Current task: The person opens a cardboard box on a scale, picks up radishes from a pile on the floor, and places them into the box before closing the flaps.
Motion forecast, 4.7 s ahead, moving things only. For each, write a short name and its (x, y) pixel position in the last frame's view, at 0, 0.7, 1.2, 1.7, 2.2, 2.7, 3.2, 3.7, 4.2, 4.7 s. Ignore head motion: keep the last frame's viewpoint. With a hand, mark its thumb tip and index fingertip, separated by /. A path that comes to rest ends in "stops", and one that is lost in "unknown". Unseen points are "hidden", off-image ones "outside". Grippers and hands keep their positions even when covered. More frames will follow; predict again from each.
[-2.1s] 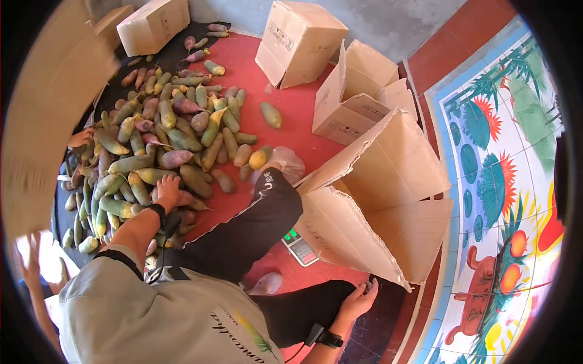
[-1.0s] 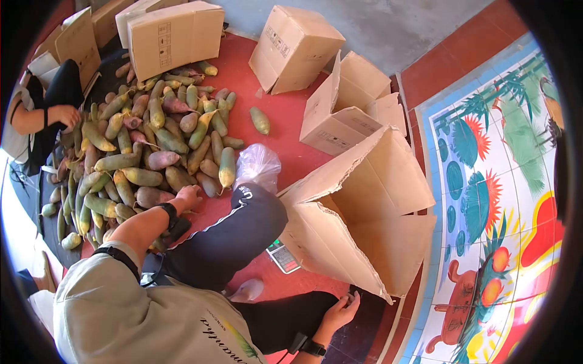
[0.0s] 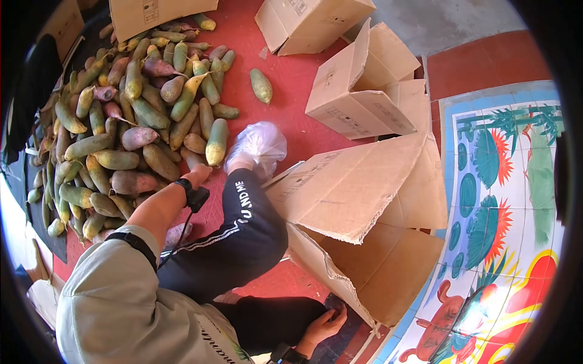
large open cardboard box: (360, 223) (360, 223) (360, 223) (360, 223) (360, 223) (365, 222) stops
plump yellow-green radish: (217, 142) outside (297, 97) (391, 203) (380, 311) hidden hidden hidden hidden hidden
left hand: (212, 170)/(212, 172) (197, 155)/(193, 162) (271, 71)/(237, 111) (448, 241)/(438, 249) (358, 248)/(353, 245) (335, 218)/(332, 214) (349, 238)/(346, 233) (384, 273)/(366, 262) (350, 290)/(357, 274) (331, 258)/(368, 244)

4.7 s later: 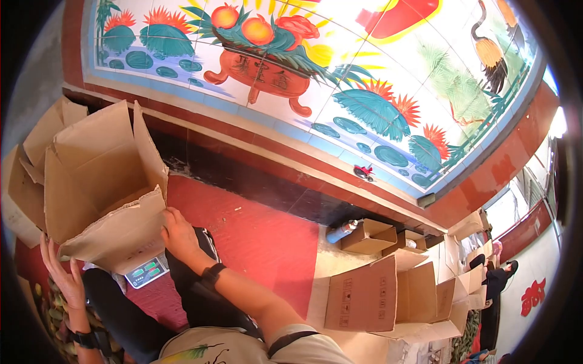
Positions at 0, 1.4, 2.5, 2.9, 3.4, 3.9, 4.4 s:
right hand: (164, 228)/(166, 210) (165, 228)/(166, 215) (159, 228)/(164, 228) stops

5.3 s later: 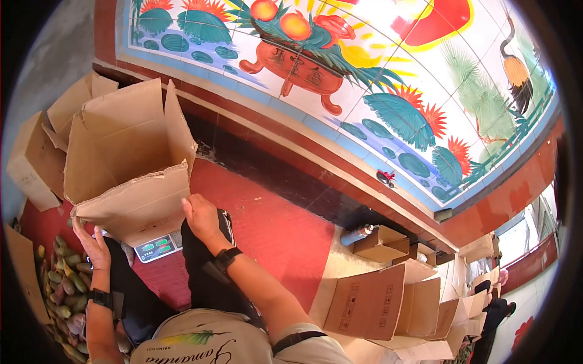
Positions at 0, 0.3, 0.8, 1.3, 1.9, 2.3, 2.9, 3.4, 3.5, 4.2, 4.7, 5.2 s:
green radish with yellow tip: hidden hidden hidden (96, 333) (96, 333) (96, 333) (96, 333) (101, 333) (102, 334) (63, 277) (68, 170) (105, 185)
left hand: (93, 226)/(73, 214) (92, 225)/(73, 215) (79, 230)/(59, 219) (98, 284)/(84, 277) (125, 323)/(115, 319) (106, 332)/(93, 329) (113, 345)/(104, 337) (118, 348)/(104, 336) (116, 349)/(106, 342) (61, 281)/(64, 291) (46, 160)/(51, 175) (107, 182)/(100, 185)

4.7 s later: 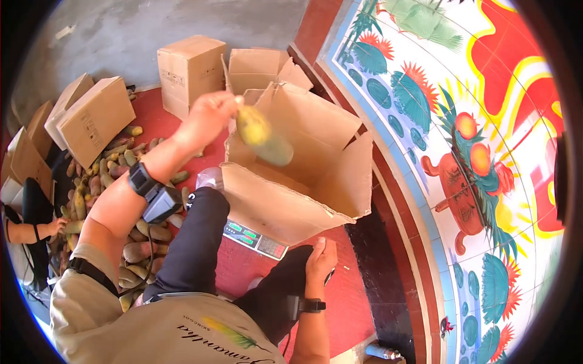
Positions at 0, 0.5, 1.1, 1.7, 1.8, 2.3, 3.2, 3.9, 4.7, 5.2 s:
green radish with yellow tip: (264, 136) (276, 173) hidden hidden hidden hidden hidden hidden hidden hidden
long green radish: (99, 236) (99, 236) (99, 236) (99, 236) (99, 236) (99, 236) (99, 236) (95, 218) (246, 126) hidden
left hand: (241, 101)/(235, 117) (272, 168)/(263, 163) (272, 154)/(273, 158) (165, 153)/(168, 145) (151, 173)/(153, 164) (145, 258)/(147, 247) (127, 253)/(122, 238) (114, 242)/(112, 228) (245, 134)/(239, 101) (250, 152)/(259, 124)
right hand: (323, 239)/(321, 241) (317, 236)/(320, 236) (313, 234)/(319, 233) (314, 234)/(318, 235) (314, 235)/(318, 236) (314, 236)/(317, 237) (317, 233)/(320, 234) (312, 232)/(315, 231) stops

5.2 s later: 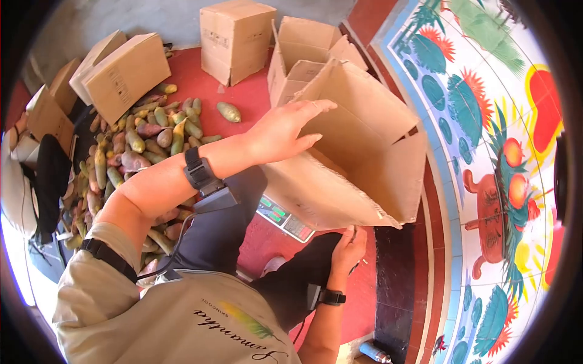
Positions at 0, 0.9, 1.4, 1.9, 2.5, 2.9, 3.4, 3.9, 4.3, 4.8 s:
green radish with orange-yellow end: (123, 211) (123, 211) hidden hidden hidden (169, 148) (320, 122) (324, 154) hidden hidden
left hand: (312, 133)/(328, 104) (143, 227)/(141, 222) (125, 220)/(126, 204) (127, 232)/(123, 214) (131, 236)/(125, 222) (159, 165)/(154, 143) (309, 133)/(308, 101) (324, 148)/(317, 140) (330, 156)/(321, 145) (265, 146)/(279, 125)

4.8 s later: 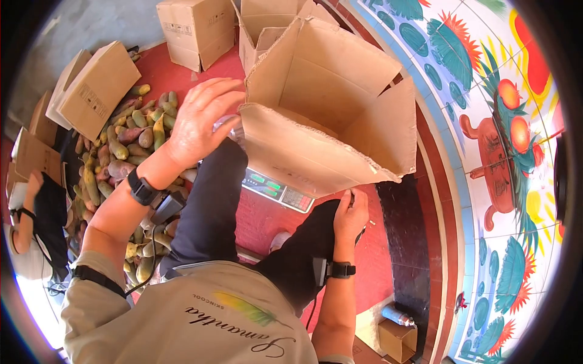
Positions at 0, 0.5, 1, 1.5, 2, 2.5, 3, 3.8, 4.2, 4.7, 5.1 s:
curved olive-green radish: (162, 242) (162, 242) (162, 242) (162, 242) (162, 242) (169, 240) (168, 133) (297, 114) hidden hidden hidden
left hand: (231, 119)/(239, 94) (153, 188)/(150, 178) (148, 231)/(138, 218) (143, 231)/(139, 223) (145, 240)/(144, 239) (162, 239)/(157, 239) (142, 139)/(146, 143) (285, 106)/(274, 107) (221, 122)/(227, 107) (149, 201)/(145, 194) (156, 223)/(152, 209)

